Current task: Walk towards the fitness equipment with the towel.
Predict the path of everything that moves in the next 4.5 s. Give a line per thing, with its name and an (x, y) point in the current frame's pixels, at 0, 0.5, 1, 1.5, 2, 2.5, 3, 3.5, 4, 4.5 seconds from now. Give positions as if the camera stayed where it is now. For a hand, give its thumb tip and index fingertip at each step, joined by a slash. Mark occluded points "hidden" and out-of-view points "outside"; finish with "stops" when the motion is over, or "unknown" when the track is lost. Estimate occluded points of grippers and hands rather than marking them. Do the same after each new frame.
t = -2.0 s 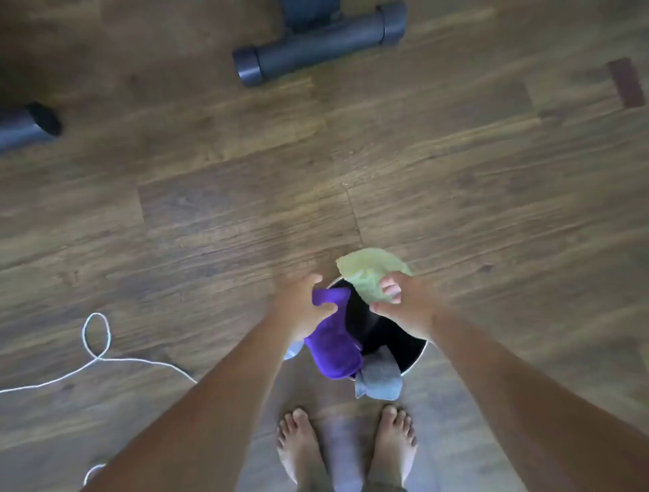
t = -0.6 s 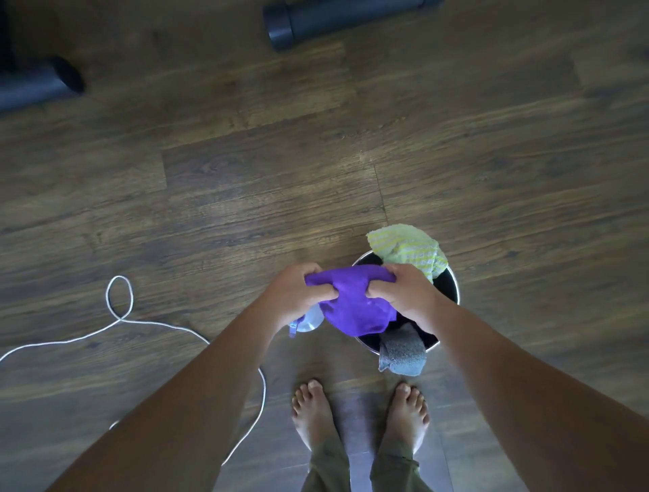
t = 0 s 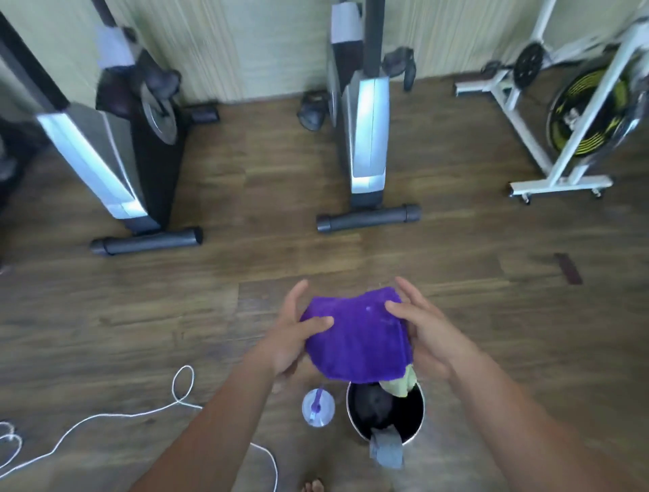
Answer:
purple towel: (358, 337) (332, 360) (114, 331) outside outside outside outside outside outside outside
left hand: (338, 324)/(316, 286) (300, 385)/(309, 293) outside outside outside outside outside outside outside outside
right hand: (382, 310)/(388, 281) (346, 391)/(319, 310) (120, 314)/(120, 296) outside outside outside outside outside outside outside

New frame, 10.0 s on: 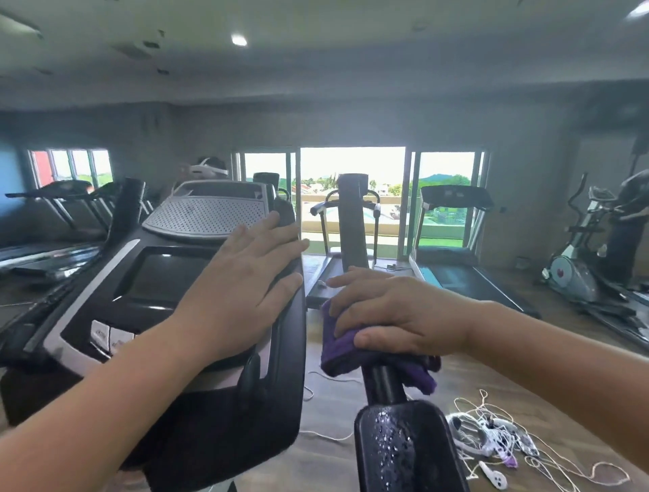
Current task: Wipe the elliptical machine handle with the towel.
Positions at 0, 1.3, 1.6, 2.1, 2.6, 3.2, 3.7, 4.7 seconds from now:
purple towel: (357, 348) (368, 373) (391, 379) (354, 466) (371, 487) outside outside outside
left hand: (296, 272)/(310, 238) (280, 302)/(314, 293) (288, 357)/(321, 339) (295, 358)/(319, 331) (288, 360)/(315, 333) (286, 361)/(316, 335) (289, 367)/(318, 338) (290, 360)/(317, 335)
right hand: (352, 329)/(339, 327) (346, 322)/(354, 351) (373, 310)/(373, 347) (366, 475)/(322, 401) outside/(321, 389) outside/(352, 397) outside/(372, 412) outside/(347, 390)

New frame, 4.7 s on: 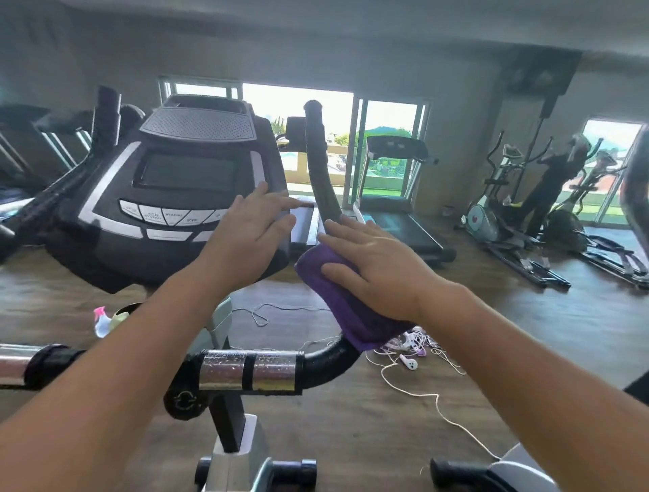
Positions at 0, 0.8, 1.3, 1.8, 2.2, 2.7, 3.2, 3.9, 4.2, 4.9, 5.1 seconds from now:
purple towel: (345, 299) (296, 396) (241, 406) (218, 413) (218, 401) (235, 402) (277, 400) (261, 409) (246, 397) (205, 412) (254, 397)
left hand: (285, 214)/(299, 203) (174, 319)/(199, 286) (139, 351)/(168, 324) (128, 349)/(167, 330) (127, 349)/(166, 323) (121, 350)/(164, 321) (121, 351)/(166, 320) (130, 344)/(165, 320) (129, 345)/(167, 319) (123, 342)/(167, 321) (124, 342)/(169, 322)
right hand: (326, 265)/(319, 234) (248, 393)/(260, 338) (174, 393)/(218, 351) (146, 403)/(186, 356) (151, 380)/(198, 361) (199, 404)/(214, 355) (252, 416)/(256, 345) (215, 404)/(228, 348) (216, 408)/(233, 350) (162, 412)/(188, 353) (229, 413)/(256, 354)

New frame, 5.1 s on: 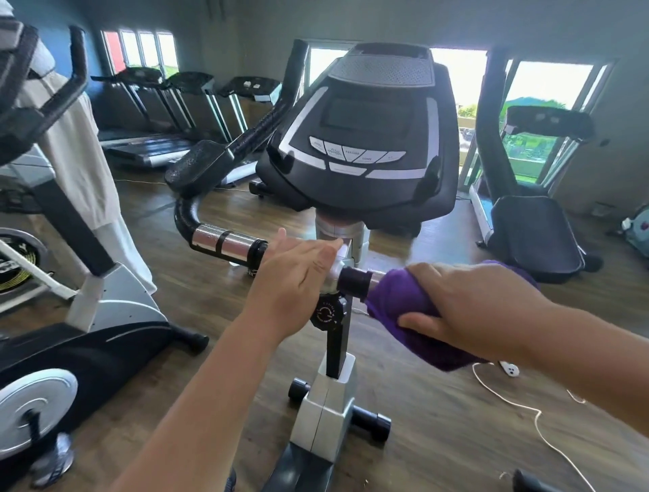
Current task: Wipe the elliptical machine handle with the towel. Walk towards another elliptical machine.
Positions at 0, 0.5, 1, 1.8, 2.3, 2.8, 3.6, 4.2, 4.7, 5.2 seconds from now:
purple towel: (416, 314) (432, 316) (582, 291) outside (553, 324) (468, 262) (382, 213) (294, 196) (214, 204) (115, 224)
left hand: (327, 240)/(344, 239) (322, 239)/(344, 240) (410, 209)/(427, 208) outside (529, 295)/(506, 286) (462, 245)/(446, 243) (377, 204)/(366, 206) (286, 194)/(277, 196) (209, 200)/(202, 204) (112, 222)/(97, 234)
right hand: (400, 317)/(415, 283) (440, 341)/(434, 276) (586, 289)/(552, 246) outside (543, 309)/(548, 314) (459, 253)/(465, 258) (375, 208)/(379, 211) (286, 192)/(289, 196) (200, 197)/(210, 204) (96, 216)/(107, 227)

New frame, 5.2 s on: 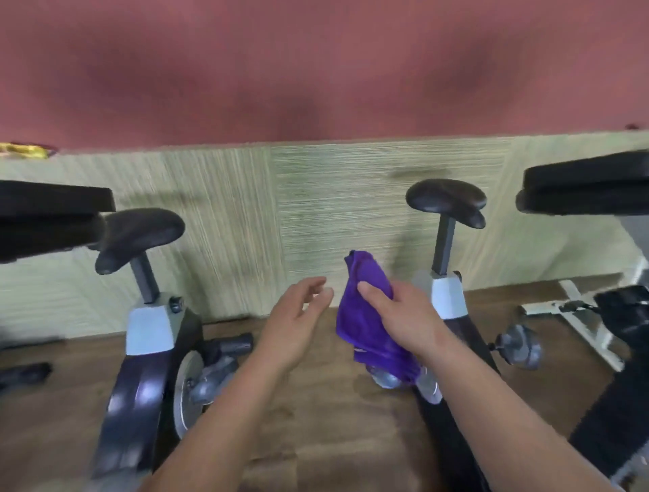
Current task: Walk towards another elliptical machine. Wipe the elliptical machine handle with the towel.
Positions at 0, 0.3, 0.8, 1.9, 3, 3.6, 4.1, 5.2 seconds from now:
purple towel: (371, 319) (301, 255) (197, 201) outside hidden hidden hidden hidden
left hand: (331, 289)/(329, 279) (258, 232)/(258, 226) (149, 185)/(144, 185) unknown
right hand: (361, 281)/(366, 307) (285, 228)/(295, 248) (177, 177)/(192, 200) outside unknown

